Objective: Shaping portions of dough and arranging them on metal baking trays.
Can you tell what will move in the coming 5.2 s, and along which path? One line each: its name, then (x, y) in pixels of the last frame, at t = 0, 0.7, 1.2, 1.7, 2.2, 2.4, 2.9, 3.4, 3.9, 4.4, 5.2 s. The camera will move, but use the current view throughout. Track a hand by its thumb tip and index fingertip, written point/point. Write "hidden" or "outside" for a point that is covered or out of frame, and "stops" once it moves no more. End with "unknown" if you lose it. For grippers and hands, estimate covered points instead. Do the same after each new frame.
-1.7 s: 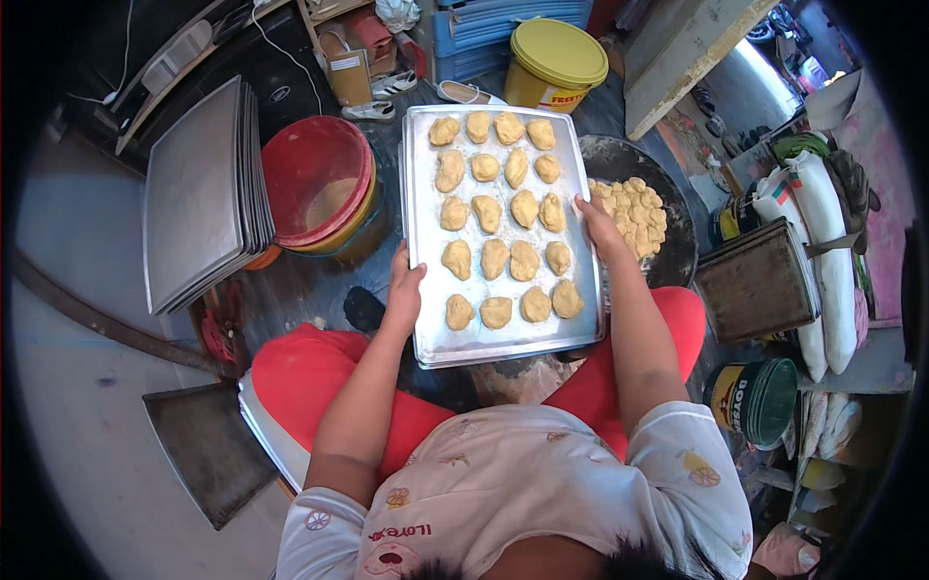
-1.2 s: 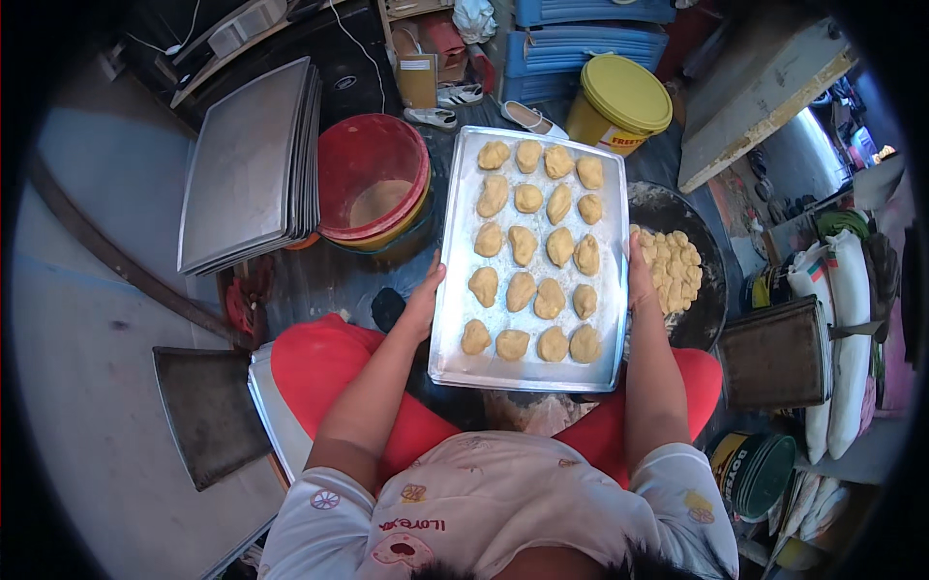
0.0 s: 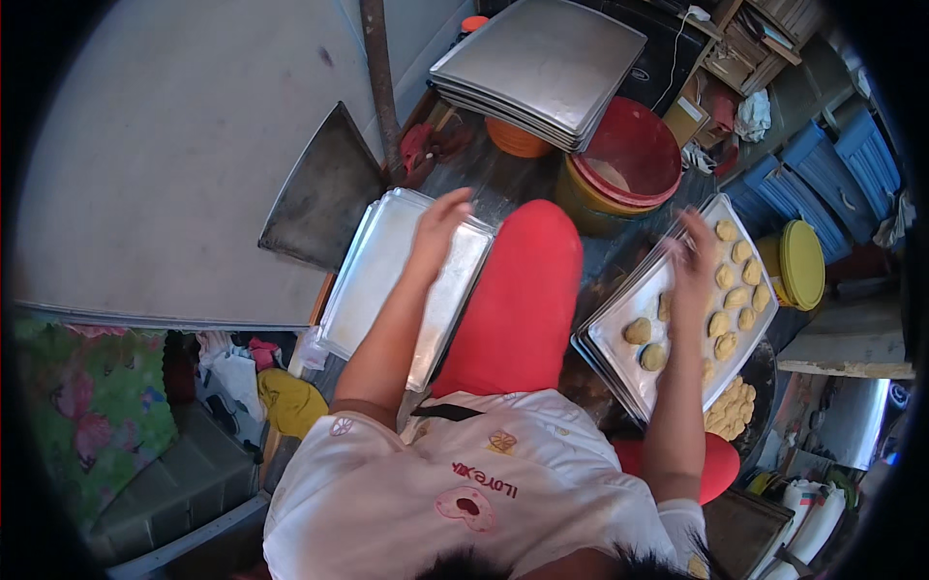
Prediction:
shiny metal baking tray: (399, 290) (411, 297) (407, 301) (407, 297) (321, 255) (313, 133) (730, 267) (688, 322) (687, 317) (693, 307) (693, 307)
left hand: (470, 213)/(471, 197) (366, 286)/(346, 275) (354, 290)/(348, 288) (351, 286)/(344, 284) (242, 288)/(235, 279) (146, 252)/(142, 240) (625, 153)/(618, 141) (651, 255)/(648, 245) (649, 250)/(646, 242) (806, 270)/(820, 229) (757, 330)/(768, 303)
right hand: (672, 254)/(685, 229) (431, 290)/(436, 274) (431, 289)/(437, 280) (440, 285)/(448, 281) (456, 257)/(453, 230) (574, 253)/(579, 217) (773, 365)/(766, 343) (716, 388)/(719, 384) (714, 385)/(720, 380) (839, 330)/(875, 351) (759, 328)/(782, 336)

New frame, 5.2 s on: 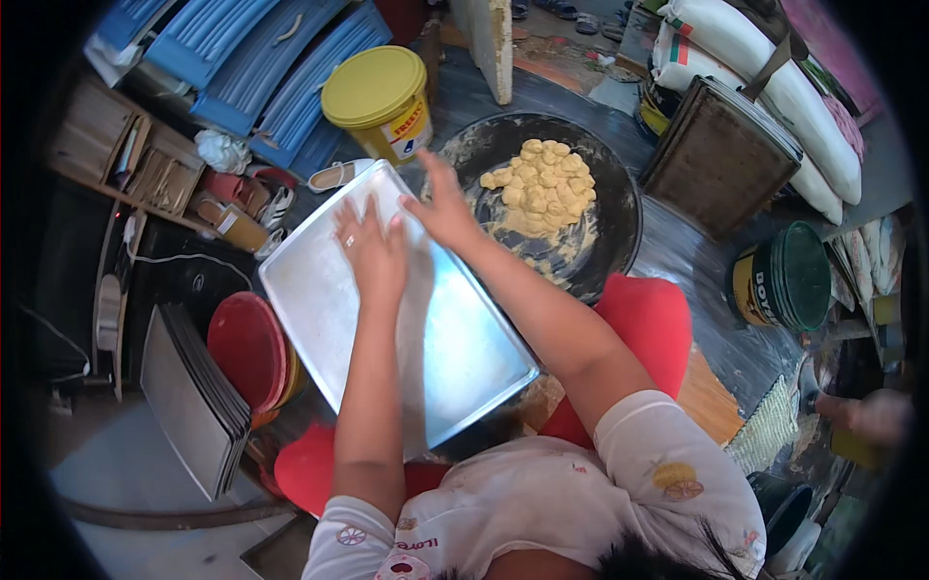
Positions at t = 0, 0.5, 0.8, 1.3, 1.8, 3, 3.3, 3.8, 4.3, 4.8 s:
left hand: (396, 224)/(365, 202) (497, 213)/(485, 204) (499, 223)/(487, 213) (501, 230)/(488, 217) (499, 232)/(487, 218) (492, 224)/(477, 214) (498, 219)/(482, 212) (496, 216)/(479, 208) (492, 216)/(475, 210) (495, 197)/(481, 185)
right hand: (400, 210)/(417, 160) (559, 191)/(585, 191) (556, 199)/(579, 202) (565, 191)/(578, 200) (532, 205)/(561, 198) (477, 237)/(484, 214) (477, 211)/(490, 189) (515, 305)/(502, 285) (529, 310)/(515, 279) (531, 284)/(527, 259)

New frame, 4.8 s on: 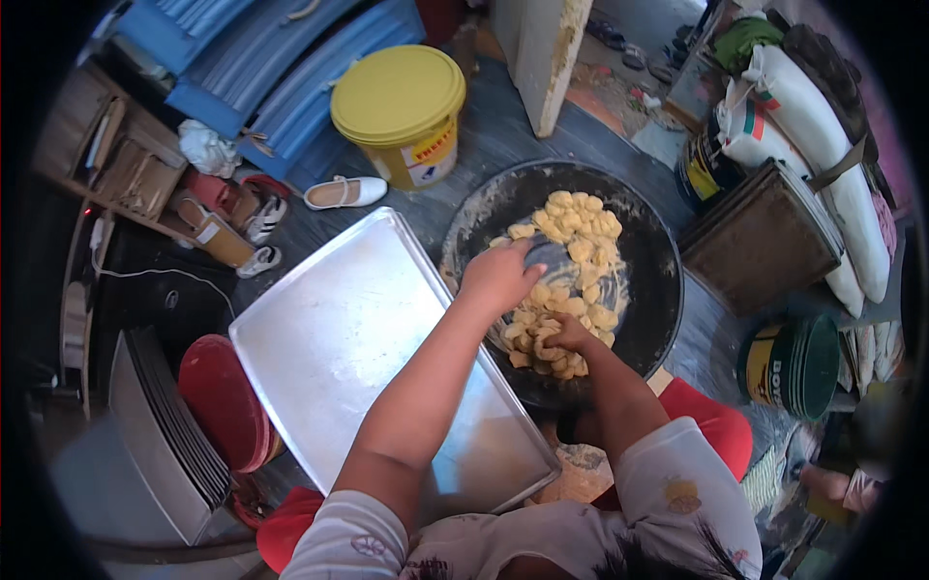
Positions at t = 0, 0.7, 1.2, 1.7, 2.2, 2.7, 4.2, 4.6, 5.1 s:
oval dough portion: hidden hidden hidden hidden hidden hidden (263, 342) (269, 334) (278, 329)
large dough portion: hidden hidden hidden hidden hidden hidden (329, 326) (308, 289) (305, 309)
left hand: (546, 268)/(528, 246) (287, 378)/(315, 343) (370, 384)/(339, 353) (550, 398)/(536, 373) (550, 400)/(539, 377) (543, 395)/(538, 373) (281, 342)/(266, 322) (297, 343)/(285, 318) (297, 339)/(289, 314)
right hand: (550, 347)/(549, 317) (394, 431)/(355, 383) (425, 341)/(417, 294) (569, 349)/(602, 316) (554, 362)/(562, 329) (578, 348)/(575, 328) (336, 331)/(321, 300) (326, 308)/(305, 270) (342, 384)/(321, 362)

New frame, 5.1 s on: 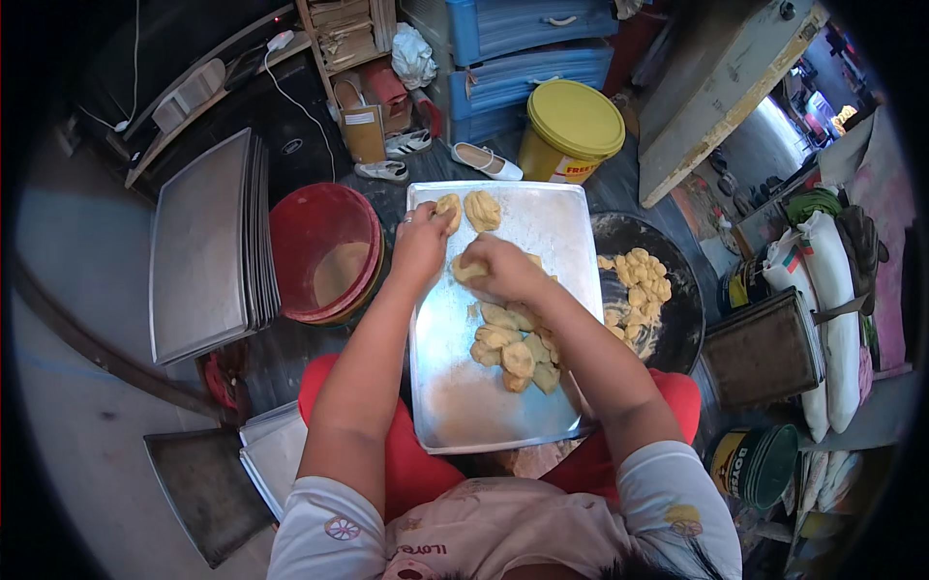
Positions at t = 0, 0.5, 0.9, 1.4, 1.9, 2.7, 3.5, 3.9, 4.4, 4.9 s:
round dough portion: (467, 268) (515, 205) (518, 204) (517, 210) stops
small dough portion: hidden (528, 270) (565, 204) (558, 207) (552, 210) (561, 213) stops
round dough portion: hidden hidden hidden (495, 314) (497, 312) (458, 254) hidden hidden hidden hidden
creased dough portion: hidden hidden hidden hidden (523, 316) (504, 234) (496, 260) (500, 260) (496, 252) (495, 253)
yellow dough portion: hidden hidden hidden hidden hidden (527, 296) (526, 248) (525, 250) (518, 253) (520, 260)
small oval dough portion: hidden hidden hidden hidden hidden hidden (527, 314) (551, 275) hidden hidden
left hand: (446, 231)/(451, 210) (479, 259)/(477, 234) (492, 262)/(491, 240) (490, 278)/(488, 265) (508, 317)/(503, 297) (458, 262)/(458, 242) (477, 278)/(497, 252) (492, 277)/(506, 249) (493, 281)/(504, 264) (494, 282)/(504, 263)
right hand: (474, 280)/(466, 256) (524, 239)/(528, 216) (563, 206)/(568, 186) (516, 232)/(511, 196) (549, 224)/(549, 194) (503, 250)/(512, 226) (528, 268)/(533, 246) (550, 276)/(562, 258) (525, 271)/(522, 234) (522, 230)/(516, 202)

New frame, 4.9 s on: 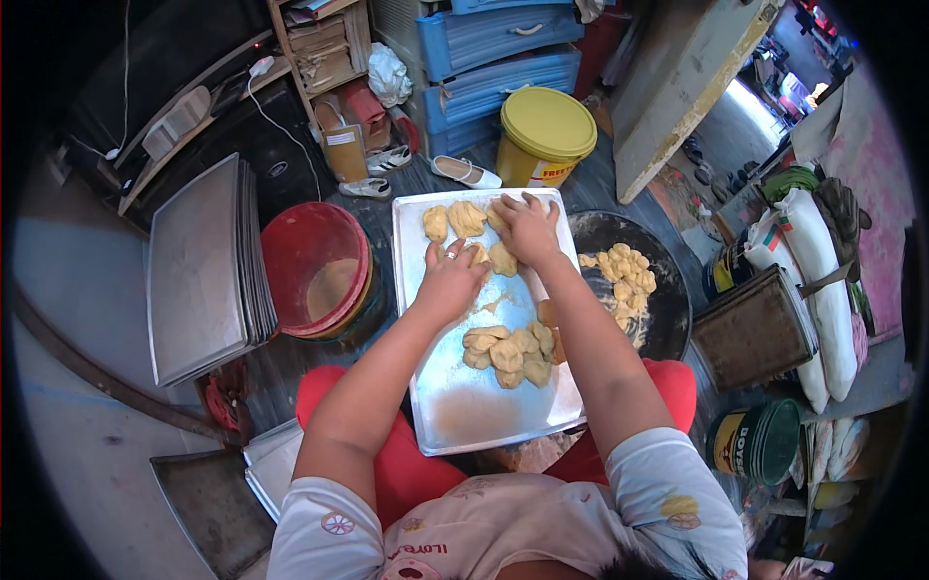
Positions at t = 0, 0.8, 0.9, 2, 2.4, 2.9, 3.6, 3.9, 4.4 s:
round dough portion: hidden hidden hidden hidden (480, 337) (475, 340) (443, 308) stops
elongated dough portion: hidden hidden hidden hidden hidden hidden (451, 298) (450, 305) (490, 303)
yellow dough portion: hidden hidden hidden hidden hidden hidden (481, 293) (497, 293) (518, 292)
left hand: (479, 284)/(487, 266) (474, 280)/(478, 271) (476, 281)/(480, 270) (474, 278)/(478, 256) (481, 297)/(485, 276) (478, 362)/(466, 322) (433, 313)/(431, 300) (429, 312)/(425, 299) (440, 312)/(441, 297)
right hand: (503, 233)/(495, 207) (476, 235)/(463, 212) (480, 234)/(470, 210) (509, 271)/(503, 242) (510, 291)/(513, 264) (497, 312)/(495, 301) (481, 310)/(481, 293) (467, 313)/(450, 286) (514, 300)/(518, 284)

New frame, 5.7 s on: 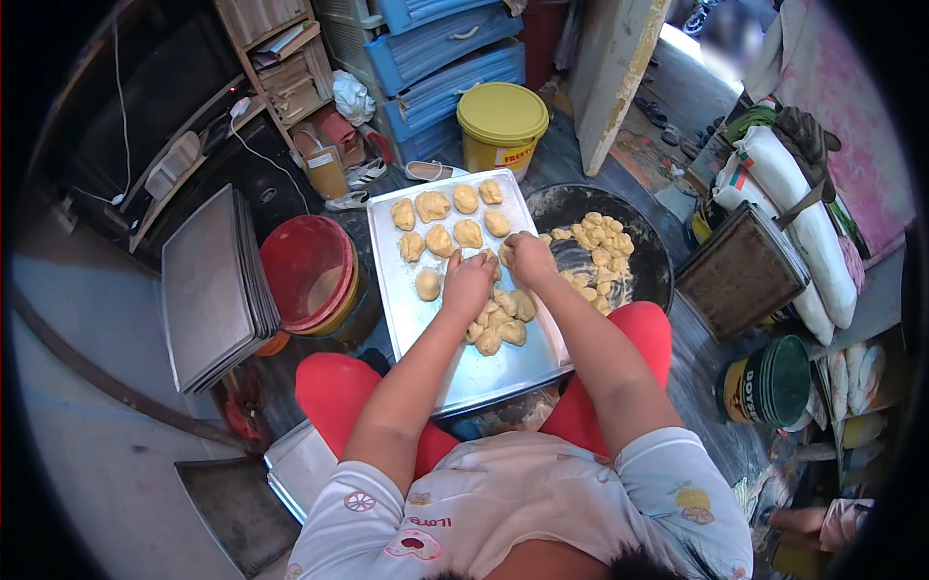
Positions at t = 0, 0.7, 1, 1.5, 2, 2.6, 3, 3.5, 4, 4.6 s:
yellow dough portion: (476, 332) (461, 340) (441, 343) (441, 352) stops
left hand: (494, 276)/(495, 261) (474, 342)/(461, 320) (442, 319)/(426, 305) (422, 292)/(413, 270) (457, 291)/(444, 267) (484, 271)/(480, 253) (499, 231)/(492, 216) (487, 216)/(486, 201) (492, 205)/(493, 199) (490, 205)/(477, 172)
right hand: (508, 255)/(509, 245) (491, 328)/(497, 301) (485, 332)/(490, 306) (471, 290)/(468, 259) (489, 277)/(485, 248) (502, 268)/(502, 245) (494, 274)/(499, 255) (495, 271)/(501, 245) stops

